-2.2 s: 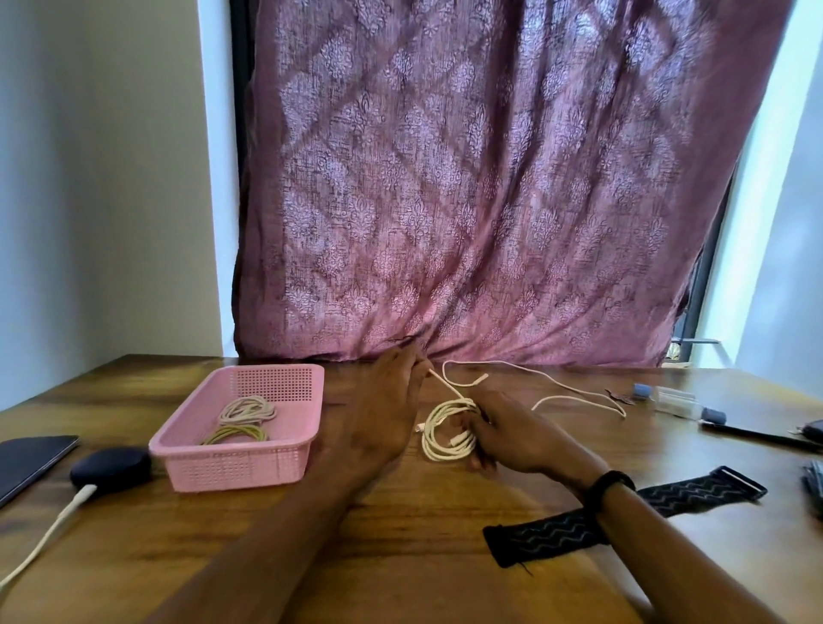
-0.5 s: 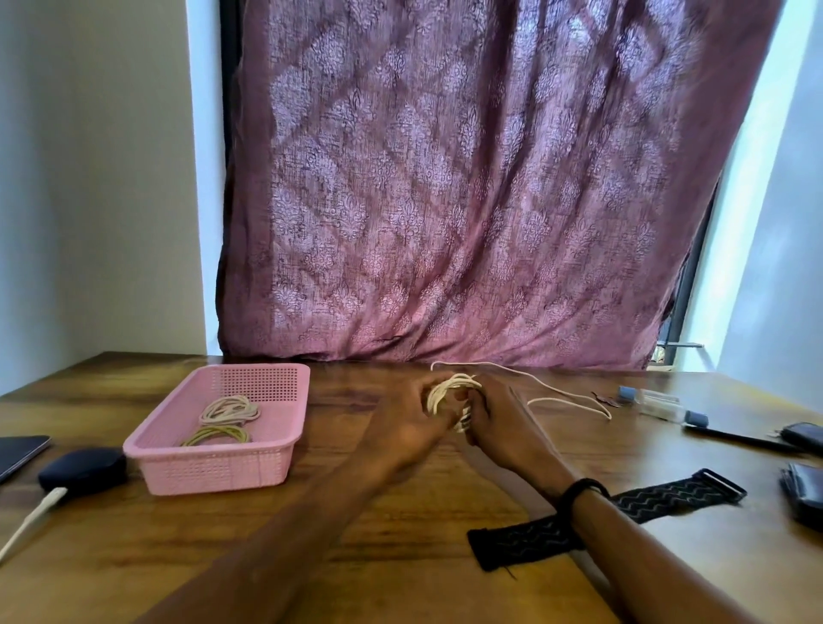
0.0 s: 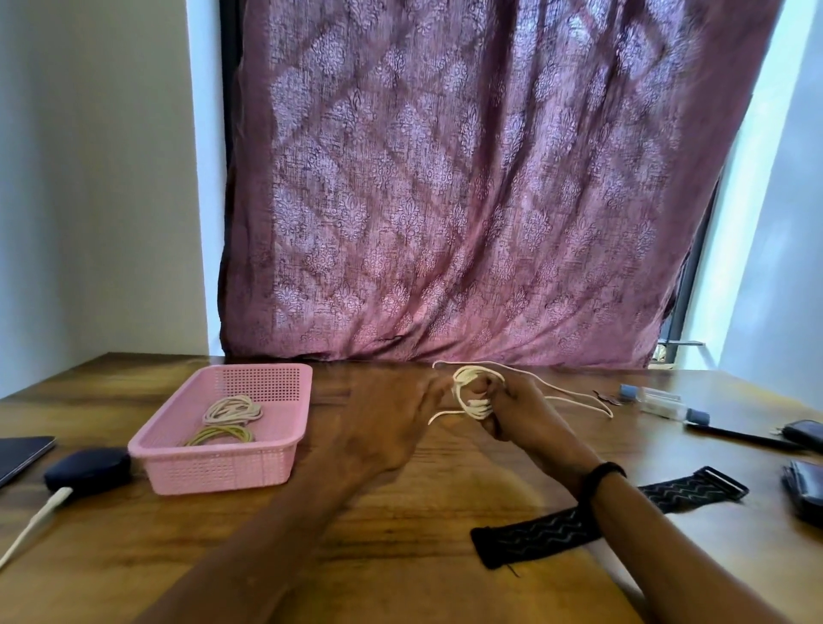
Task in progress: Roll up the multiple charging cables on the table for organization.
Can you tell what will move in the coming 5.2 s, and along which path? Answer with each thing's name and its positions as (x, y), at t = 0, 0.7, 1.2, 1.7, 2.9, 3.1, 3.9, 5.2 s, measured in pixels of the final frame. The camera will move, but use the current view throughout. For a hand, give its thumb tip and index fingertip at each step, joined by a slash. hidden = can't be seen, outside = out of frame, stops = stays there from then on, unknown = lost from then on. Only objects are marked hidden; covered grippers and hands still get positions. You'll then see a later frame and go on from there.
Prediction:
white charging cable: (475, 391) (453, 396) (450, 396) (430, 396) (290, 354) (254, 373) hidden (270, 406)
white charging cable: (540, 381) (540, 381) (540, 381) (540, 381) (540, 381) (540, 381) (540, 381) (452, 375)
left hand: (451, 375)/(434, 399) (436, 400)/(438, 402) (463, 403)/(455, 405) (422, 409)/(424, 394) (240, 327)/(245, 354) (217, 373)/(226, 387) (315, 346)/(321, 348) (410, 390)/(412, 392)
right hand: (494, 386)/(470, 393) (471, 389)/(451, 404) (471, 389)/(450, 400) (434, 406)/(442, 402) (315, 343)/(317, 346) (269, 352)/(272, 360) (406, 367)/(419, 377) (437, 394)/(448, 430)

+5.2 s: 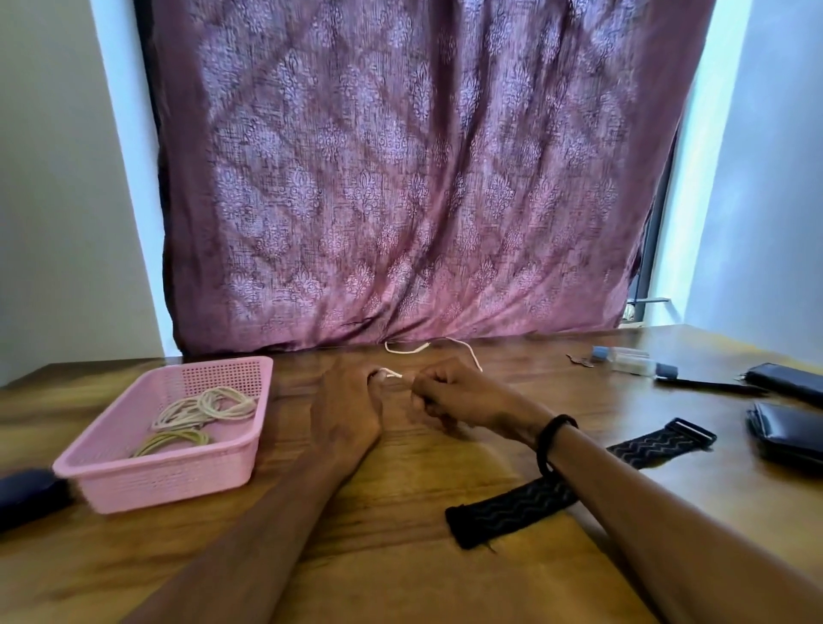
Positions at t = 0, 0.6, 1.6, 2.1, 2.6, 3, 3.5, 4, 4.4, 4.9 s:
white charging cable: (422, 352) (403, 361) (394, 391) (443, 343) (404, 389) (404, 356) (458, 337) (410, 394) (418, 349) (454, 329)
left hand: (378, 373)/(381, 374) (385, 359)/(394, 358) (368, 316)/(359, 380) (436, 364)/(430, 407) (389, 329)/(374, 379) (381, 321)/(385, 377) (456, 380)/(446, 394) (386, 315)/(367, 369) (407, 335)/(421, 334) (437, 361)/(431, 398)
right hand: (405, 373)/(419, 410) (395, 375)/(399, 397) (402, 370)/(403, 403) (464, 302)/(446, 300) (399, 386)/(399, 408) (421, 345)/(426, 352) (465, 316)/(446, 321) (425, 364)/(425, 390) (427, 331)/(424, 345) (467, 294)/(446, 302)

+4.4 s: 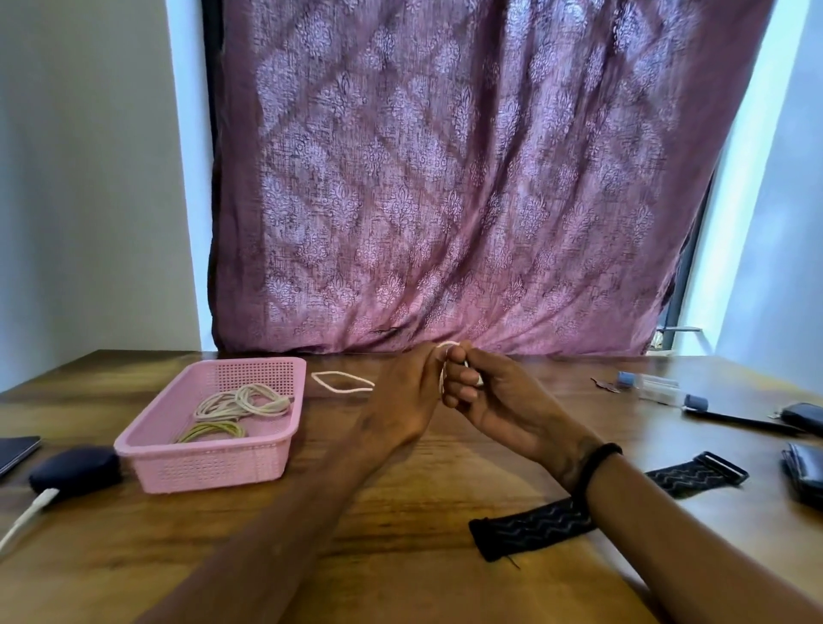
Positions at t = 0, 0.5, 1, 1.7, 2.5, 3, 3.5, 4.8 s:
white charging cable: (446, 362) (483, 345) (444, 386) (487, 350) (432, 395) (504, 337) (461, 403) (402, 363)
left hand: (438, 348)/(452, 347) (466, 375)/(458, 410) (435, 318)/(415, 359) (469, 387)/(457, 425) (407, 332)/(388, 343) (496, 393)/(481, 402) (477, 387)/(447, 382) (378, 331)/(379, 366)
right hand: (458, 345)/(456, 359) (500, 312)/(479, 319) (444, 366)/(451, 396) (490, 329)/(481, 336) (435, 370)/(441, 409) (501, 332)/(482, 340) (465, 342)/(466, 412) (414, 375)/(419, 369)

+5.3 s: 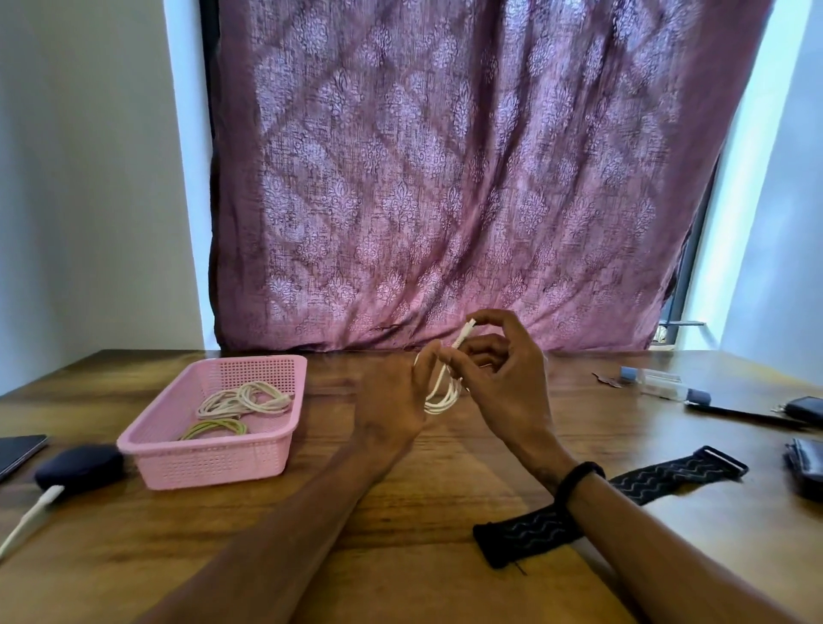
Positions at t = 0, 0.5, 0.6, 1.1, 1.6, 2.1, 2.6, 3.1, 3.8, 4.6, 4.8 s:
white charging cable: (442, 380) (413, 367) (413, 368) (416, 371) (419, 373) (439, 377) (382, 348) (419, 371) (439, 369) (470, 373) (429, 366)
left hand: (437, 354)/(429, 377) (396, 329)/(402, 374) (398, 329)/(403, 367) (402, 330)/(406, 357) (423, 341)/(416, 350) (431, 340)/(435, 387) (348, 315)/(377, 356) (412, 339)/(417, 361) (437, 338)/(445, 377) (458, 343)/(463, 384) (418, 334)/(429, 377)
right hand: (443, 350)/(466, 320) (414, 380)/(413, 373) (421, 372)/(432, 354) (419, 387)/(420, 381) (423, 382)/(423, 386) (429, 385)/(423, 365) (431, 383)/(433, 374) (430, 367)/(426, 351) (435, 358)/(439, 349) (469, 347)/(481, 351) (432, 356)/(454, 344)

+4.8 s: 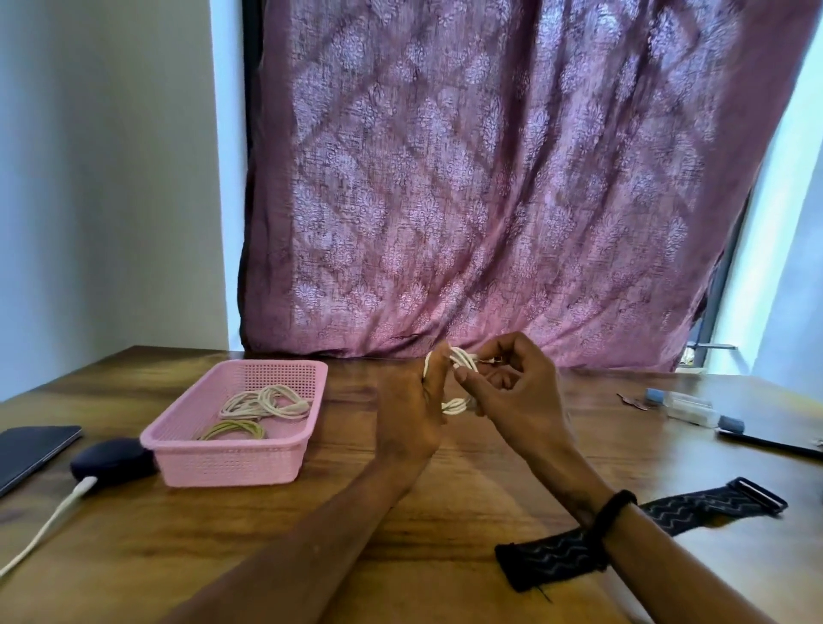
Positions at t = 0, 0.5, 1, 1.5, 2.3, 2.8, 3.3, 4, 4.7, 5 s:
white charging cable: (454, 378) (438, 365) (448, 374) (467, 385) (471, 380) (466, 378) (463, 388) (462, 395) (459, 387) (455, 391)
left hand: (444, 346)/(453, 389) (416, 336)/(434, 382) (427, 336)/(455, 381) (454, 344)/(459, 399) (451, 354)/(459, 397) (447, 345)/(461, 385) (445, 347)/(449, 405) (460, 362)/(452, 394) (448, 349)/(431, 401) (440, 342)/(429, 404)
right hand: (457, 369)/(480, 358) (465, 372)/(467, 364) (466, 382)/(461, 376) (476, 398)/(461, 384) (461, 376)/(488, 313) (481, 357)/(486, 342) (492, 371)/(492, 367) (497, 356)/(501, 341) (477, 369)/(478, 361) (471, 389)/(477, 375)

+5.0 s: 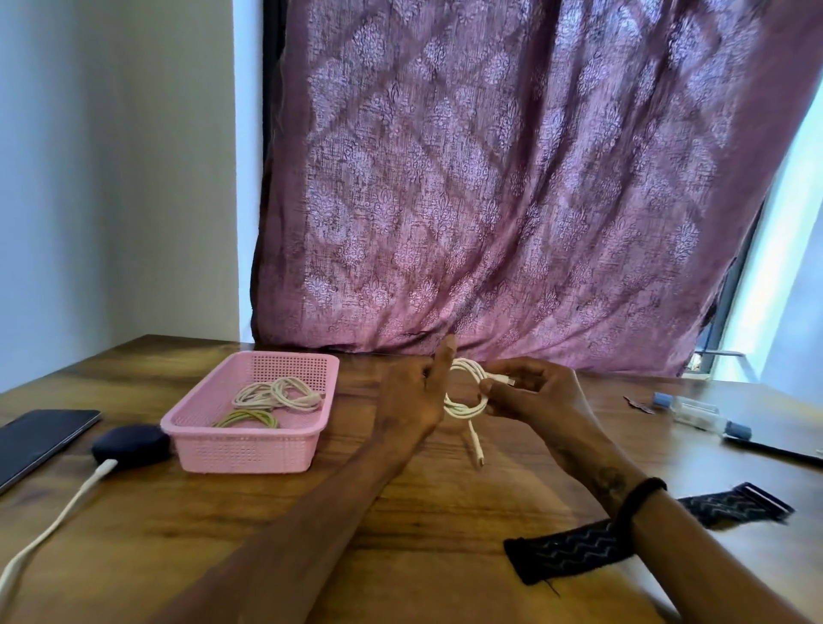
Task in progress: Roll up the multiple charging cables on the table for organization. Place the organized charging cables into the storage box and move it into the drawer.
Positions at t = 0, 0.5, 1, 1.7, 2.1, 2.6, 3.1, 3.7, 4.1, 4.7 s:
white charging cable: (467, 389) (424, 358) (290, 359) (284, 402) stops
left hand: (454, 339)/(440, 400) (400, 335)/(399, 332) (269, 358)/(266, 361) (302, 348)/(279, 349) (498, 409)/(484, 419) (723, 541)/(706, 538) outside outside outside unknown
right hand: (482, 386)/(488, 374) (448, 367)/(443, 361) (309, 355)/(320, 344) (316, 377)/(321, 380) (496, 410)/(509, 417) (789, 525)/(791, 538) outside outside outside unknown

